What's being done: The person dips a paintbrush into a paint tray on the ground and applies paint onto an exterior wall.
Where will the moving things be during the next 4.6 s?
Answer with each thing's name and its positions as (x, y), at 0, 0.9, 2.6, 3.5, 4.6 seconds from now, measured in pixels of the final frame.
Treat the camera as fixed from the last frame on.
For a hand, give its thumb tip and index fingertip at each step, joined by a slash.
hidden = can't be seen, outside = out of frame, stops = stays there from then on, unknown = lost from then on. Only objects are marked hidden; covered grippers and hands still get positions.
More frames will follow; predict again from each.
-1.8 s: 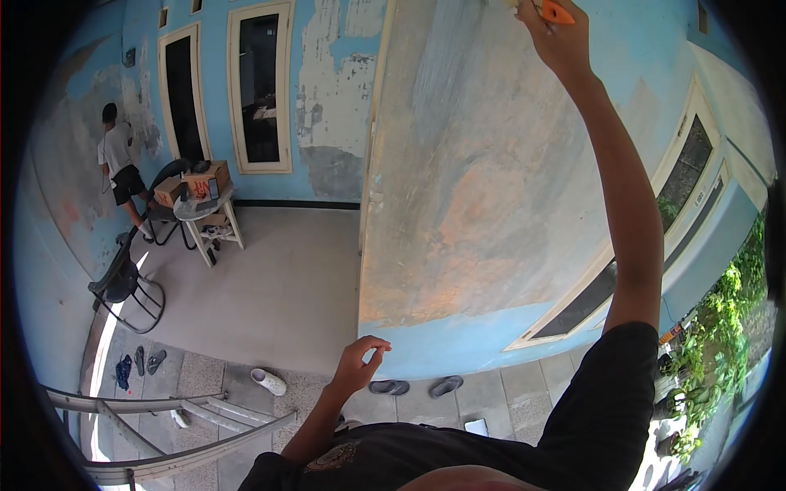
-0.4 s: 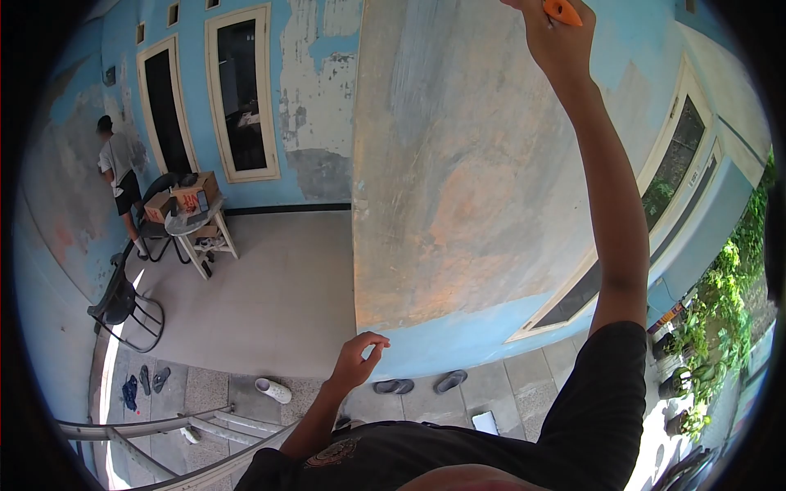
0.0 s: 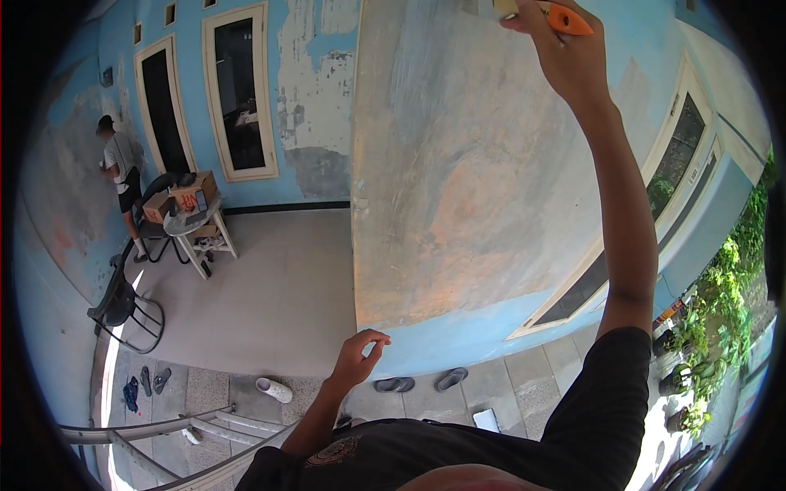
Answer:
paintbrush with orange-tipped handle: (522, 11) (447, 130) hidden (446, 260) (433, 218)
left hand: (382, 345)/(386, 342) (387, 346)/(390, 342) (379, 356)/(384, 352) (377, 350)/(382, 346) (371, 326)/(376, 323)
right hand: (520, 10)/(517, 5) (458, 150)/(452, 129) outside (469, 258)/(463, 255) (444, 247)/(440, 239)

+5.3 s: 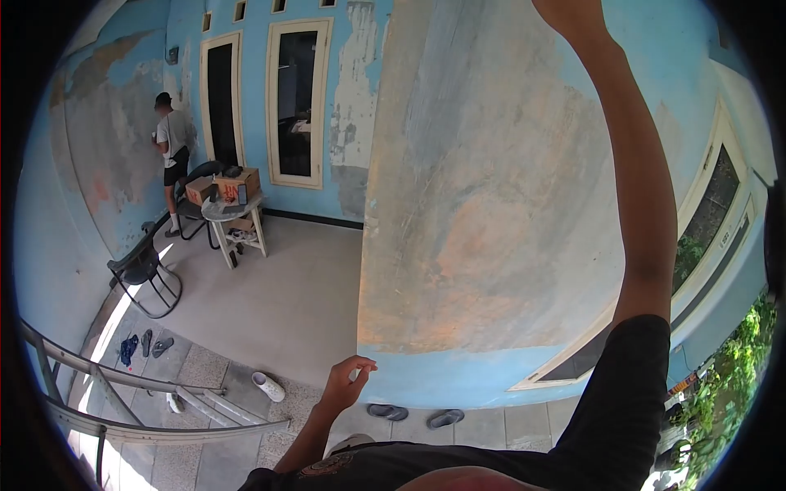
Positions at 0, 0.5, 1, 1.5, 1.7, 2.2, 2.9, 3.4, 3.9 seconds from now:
paintbrush with orange-tipped handle: (418, 240) (404, 234) (399, 206) (395, 176) (443, 30) (432, 56) (423, 62) (418, 66) hidden
left hand: (368, 369)/(373, 365) (348, 367)/(353, 364) (332, 363)/(337, 361) (338, 360)/(344, 357) (310, 364)/(315, 354) unknown
right hand: outside (417, 247)/(410, 240) outside (411, 180)/(402, 176) (458, 19)/(459, 14) (423, 53)/(420, 46) (415, 61)/(412, 55) (438, 92)/(426, 84) outside

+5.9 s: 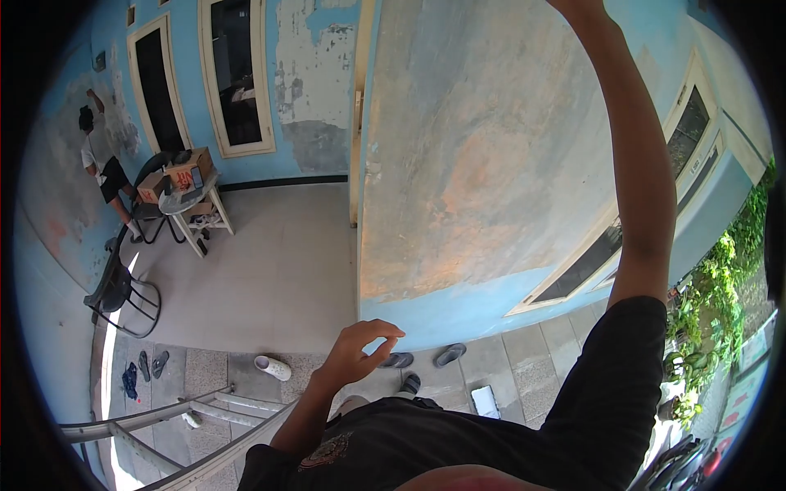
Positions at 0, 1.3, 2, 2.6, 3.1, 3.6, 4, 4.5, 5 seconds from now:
paintbrush with orange-tipped handle: hidden (443, 178) (447, 169) (450, 162) outside (420, 260) (490, 58) (450, 152) (417, 325)

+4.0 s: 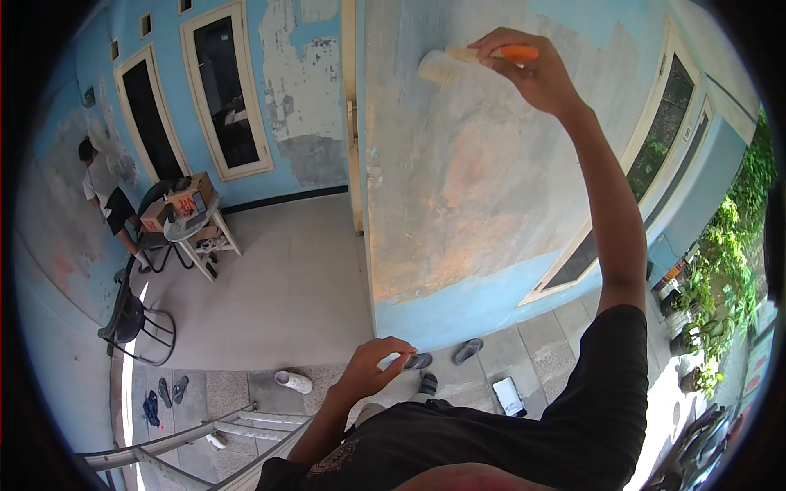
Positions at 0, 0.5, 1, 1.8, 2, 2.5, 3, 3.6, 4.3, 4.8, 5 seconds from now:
paintbrush with orange-tipped handle: (469, 55) (443, 148) (432, 322) (532, 400) (562, 417) (575, 434) (537, 422) (525, 414) stops
left hand: (404, 358)/(413, 351) (399, 361)/(408, 354) (414, 374)/(420, 366) (534, 423)/(539, 418) (564, 433)/(569, 429) (581, 411)/(586, 410) (530, 404)/(533, 404) (501, 431)/(504, 431) stops
right hand: (485, 62)/(479, 60) (449, 175)/(445, 173) (433, 331)/(433, 327) (543, 400)/(542, 397) (572, 419)/(570, 418) (582, 438)/(579, 438) (542, 424)/(540, 425) (525, 413)/(526, 414) (518, 417)/(518, 418) stops

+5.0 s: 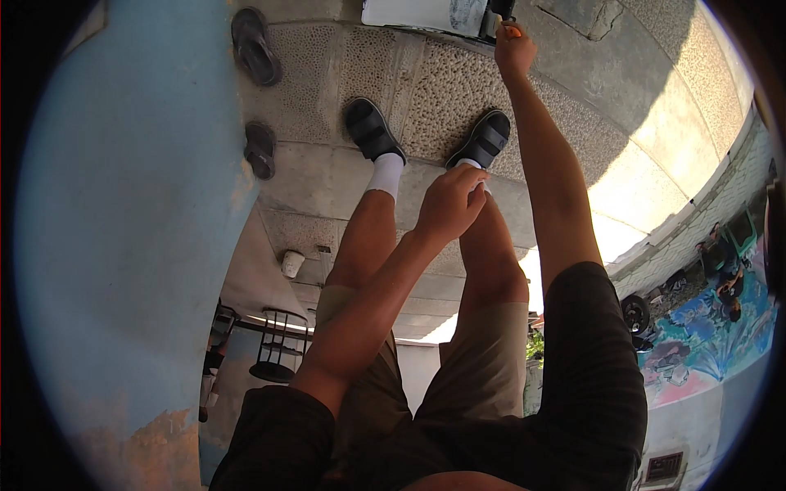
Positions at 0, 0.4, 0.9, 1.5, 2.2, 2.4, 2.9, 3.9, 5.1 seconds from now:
paintbrush with orange-tipped handle: (504, 21) (505, 28) (508, 30) (501, 30) (520, 31) (513, 40) (521, 40) hidden outside
right hand: (499, 24)/(501, 24) (500, 31)/(504, 30) (509, 31)/(511, 29) (500, 30)/(503, 26) (534, 38)/(530, 34) (525, 41)/(522, 39) (531, 45)/(529, 39) unknown

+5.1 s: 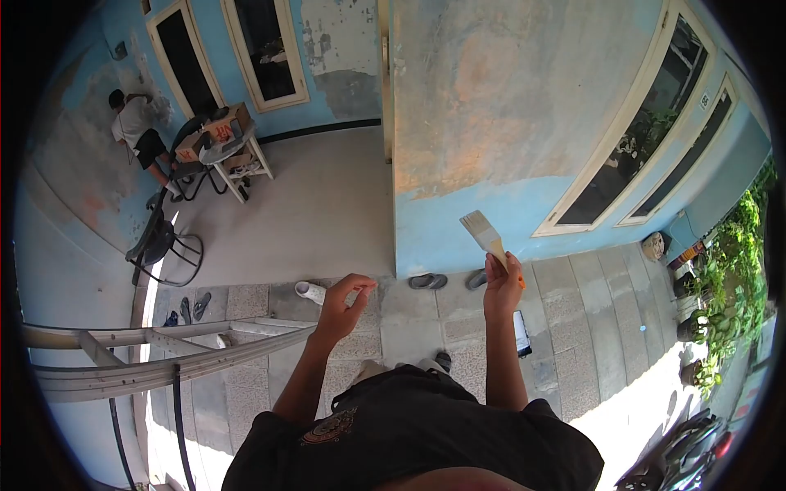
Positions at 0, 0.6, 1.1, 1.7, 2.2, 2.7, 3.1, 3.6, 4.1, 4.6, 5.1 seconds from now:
paintbrush with orange-tipped handle: (495, 247) (483, 181) (480, 143) (457, 88) (437, 177) (464, 54) (429, 184) (464, 60) (438, 152) (454, 129) (460, 112)
left hand: (368, 290)/(373, 284) (377, 215)/(382, 210) (389, 146)/(397, 143) (375, 124)/(382, 121) (372, 127)/(380, 125) (372, 124)/(379, 124) (365, 129)/(371, 130) (364, 134)/(371, 133) (365, 159)/(375, 159) (368, 161)/(378, 161) (369, 166)/(379, 166)
right hand: (513, 258)/(507, 251) (502, 193)/(497, 188) (496, 152)/(491, 148) (461, 101)/(462, 94) (447, 182)/(447, 183) (469, 62)/(471, 58) (440, 186)/(440, 187) (467, 55)/(470, 51) (446, 156)/(445, 154) (458, 137)/(458, 135) (466, 118)/(467, 116)

